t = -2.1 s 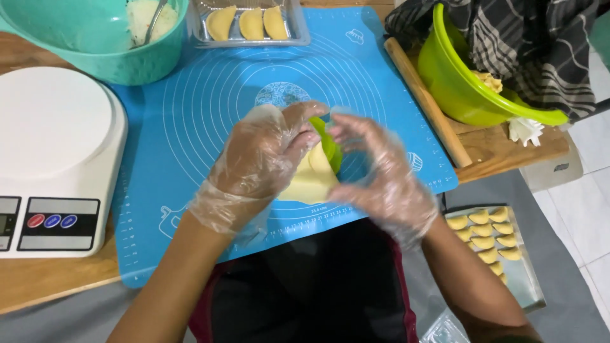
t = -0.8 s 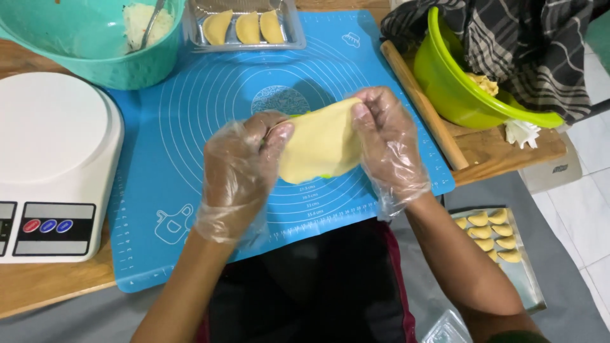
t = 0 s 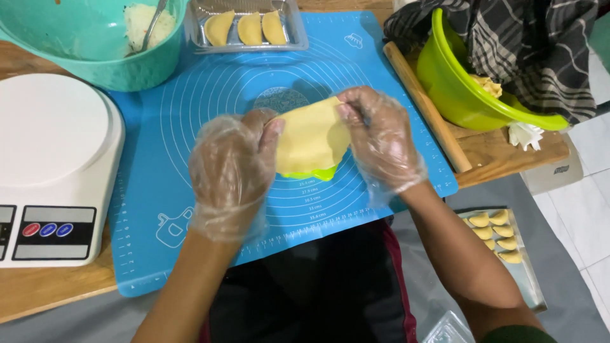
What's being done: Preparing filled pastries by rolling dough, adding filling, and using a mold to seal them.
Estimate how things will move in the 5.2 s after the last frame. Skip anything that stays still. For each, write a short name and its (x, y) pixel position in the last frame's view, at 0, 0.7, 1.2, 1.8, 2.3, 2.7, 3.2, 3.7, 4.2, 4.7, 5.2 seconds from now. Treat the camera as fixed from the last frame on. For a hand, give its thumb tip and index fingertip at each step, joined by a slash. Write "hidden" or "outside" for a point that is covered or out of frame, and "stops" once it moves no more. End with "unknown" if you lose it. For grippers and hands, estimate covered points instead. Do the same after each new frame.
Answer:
rolled dough sheet: (311, 138) (303, 140) (301, 136) (304, 137) (304, 135) (304, 136) (297, 138) (281, 135) (275, 133) (286, 132) (290, 134)
left hand: (279, 123)/(269, 129) (274, 114)/(267, 122) (253, 115)/(250, 114) (300, 142)/(288, 101) (314, 171)/(284, 97) (313, 172)/(281, 100) (311, 176)/(280, 101) (279, 163)/(266, 104) (270, 156)/(264, 100) (269, 153)/(269, 97) (286, 158)/(267, 102)
right hand: (341, 106)/(336, 103) (331, 103)/(325, 102) (332, 102)/(326, 99) (328, 146)/(317, 109) (330, 170)/(328, 128) (326, 161)/(322, 109) (312, 126)/(299, 91) (288, 145)/(275, 101) (271, 165)/(253, 116) (280, 198)/(271, 146) (299, 202)/(299, 147)

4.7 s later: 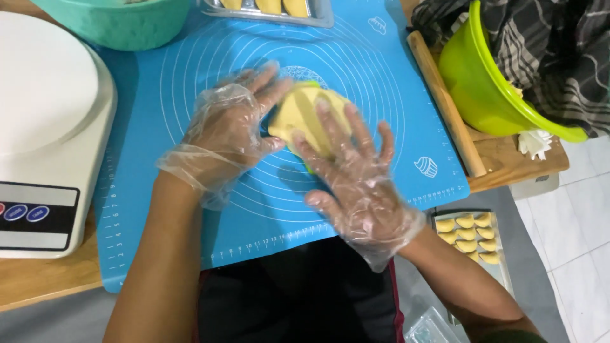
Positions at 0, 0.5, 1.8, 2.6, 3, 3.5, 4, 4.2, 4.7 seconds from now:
rolled dough sheet: (309, 120) (313, 123) (318, 119) (318, 119) (337, 134) (335, 146) (316, 150) stops
lime green pastry mold: (310, 164) (310, 164) (310, 164) (310, 164) (360, 175) (361, 180) (348, 181) stops
teal mixing bowl: (114, 19) (114, 19) (114, 19) (114, 19) (114, 19) (114, 19) (114, 19) outside (167, 26)
left hand: (284, 141)/(289, 78) (303, 149)/(285, 83) (298, 152)/(285, 84) (303, 160)/(295, 81) (314, 123)/(298, 98) (319, 120)/(310, 113) (145, 7)/(150, 55) outside (210, 121)/(179, 97)
right hand: (299, 193)/(295, 135) (321, 199)/(326, 139) (361, 143)/(355, 106) (364, 140)/(372, 86) (376, 180)/(378, 149) (376, 179)/(380, 145) (383, 159)/(379, 130) (385, 163)/(381, 134) (363, 165)/(363, 118)

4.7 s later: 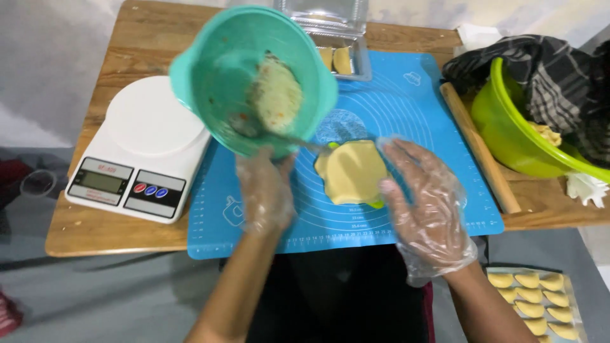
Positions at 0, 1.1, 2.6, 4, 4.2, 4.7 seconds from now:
teal mixing bowl: (255, 82) (274, 111) (272, 112) (285, 109) (289, 107) (284, 108)
metal spoon: (284, 139) (283, 133) (283, 157) (283, 148) (276, 151) (276, 141)
spoonful of noodle filling: hidden hidden (266, 157) (263, 146) (262, 144) (258, 129)
left hand: (271, 142)/(252, 127) (288, 181)/(261, 163) (286, 176)/(251, 142) (292, 181)/(259, 147) (292, 173)/(246, 136) (292, 176)/(236, 153)
right hand: (381, 181)/(383, 145) (342, 162)/(309, 150) (309, 178)/(305, 169) (310, 170)/(287, 156) (305, 175)/(280, 156) (298, 158)/(280, 141)

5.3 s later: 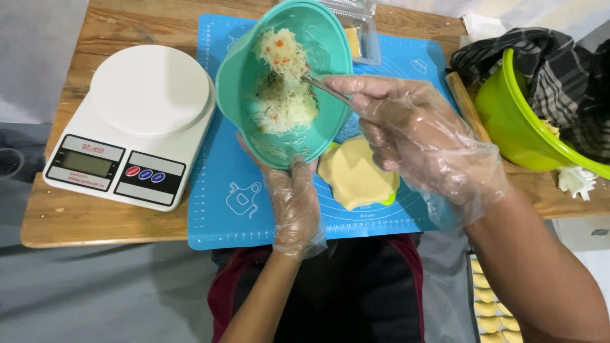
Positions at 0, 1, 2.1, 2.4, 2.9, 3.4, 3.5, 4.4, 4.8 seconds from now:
teal mixing bowl: (286, 84) (281, 89) (275, 90) (272, 92) (270, 93) (269, 94) (271, 94) (274, 68) (232, 9)
metal spoon: (318, 85) (394, 179) (391, 165) (389, 161) (412, 166) (396, 177) (399, 176) (310, 118) hidden
spoonful of noodle filling: (283, 52) (369, 160) (369, 162) (367, 161) (365, 162) stops
left hand: (300, 158)/(238, 133) (297, 157)/(264, 133) (294, 159)/(265, 135) (292, 158)/(265, 136) (291, 158)/(259, 135) (290, 160)/(263, 139) (291, 159)/(266, 138) (294, 141)/(253, 103) (255, 49)/(210, 39)
right hand: (352, 99)/(325, 82) (439, 198)/(409, 180) (449, 214)/(409, 176) (460, 216)/(414, 179) (483, 231)/(434, 184) (460, 237)/(420, 196) (465, 236)/(422, 195) (409, 88)/(390, 61) (505, 145)/(467, 123)

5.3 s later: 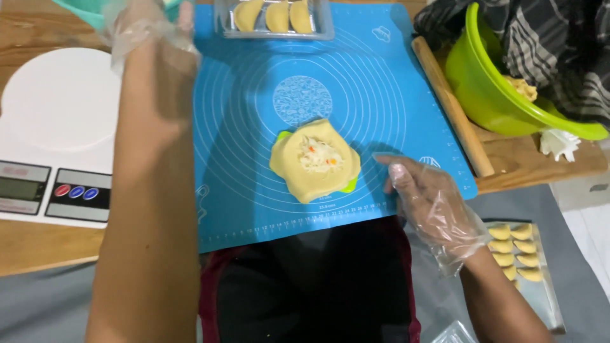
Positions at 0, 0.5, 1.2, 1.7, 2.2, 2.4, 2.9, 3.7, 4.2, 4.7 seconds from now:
rolled dough sheet: (315, 163) (315, 163) (323, 170) (329, 169) (331, 170) (331, 170) (338, 169) (346, 177) stops
lime green pastry mold: (349, 186) (349, 186) (291, 149) (296, 154) (297, 155) (296, 154) (300, 157) (307, 174) stops
teal mixing bowl: (100, 10) (156, 24) stops
spoonful of noodle filling: (319, 155) (319, 155) (328, 163) (333, 163) (335, 162) (334, 161) (342, 161) (352, 171) (353, 169) (354, 174)
left hand: (183, 19)/(162, 22) (276, 129)/(256, 96) (299, 181)/(278, 139) (300, 185)/(283, 146) (295, 181)/(280, 149) (291, 181)/(280, 149) (304, 181)/(290, 147) (317, 191)/(309, 161) (319, 189)/(314, 162) (318, 189)/(317, 161)
right hand: (398, 168)/(376, 159) (370, 187)/(370, 159) (340, 205)/(366, 156) (341, 213)/(356, 165) (346, 214)/(365, 168) (364, 212)/(369, 166) (399, 180)/(388, 163) (403, 185)/(391, 156) (381, 211)/(378, 172) (410, 174)/(402, 139)

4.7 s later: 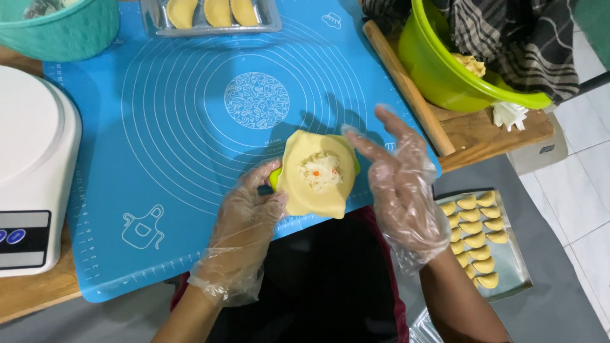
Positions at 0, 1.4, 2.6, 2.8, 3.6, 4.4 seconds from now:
lime green pastry mold: (276, 177) (276, 176) (276, 177) (276, 175) (348, 161) (325, 178)
left hand: (286, 192)/(283, 162) (286, 192)/(286, 161) (286, 194)/(284, 163) (288, 192)/(286, 162) (295, 179)/(296, 142) (308, 193)/(305, 149)
right hand: (377, 168)/(364, 132) (353, 166)/(323, 147) (387, 159)/(370, 145) (386, 162)/(361, 153) (357, 183)/(351, 156) (320, 220)/(344, 172)

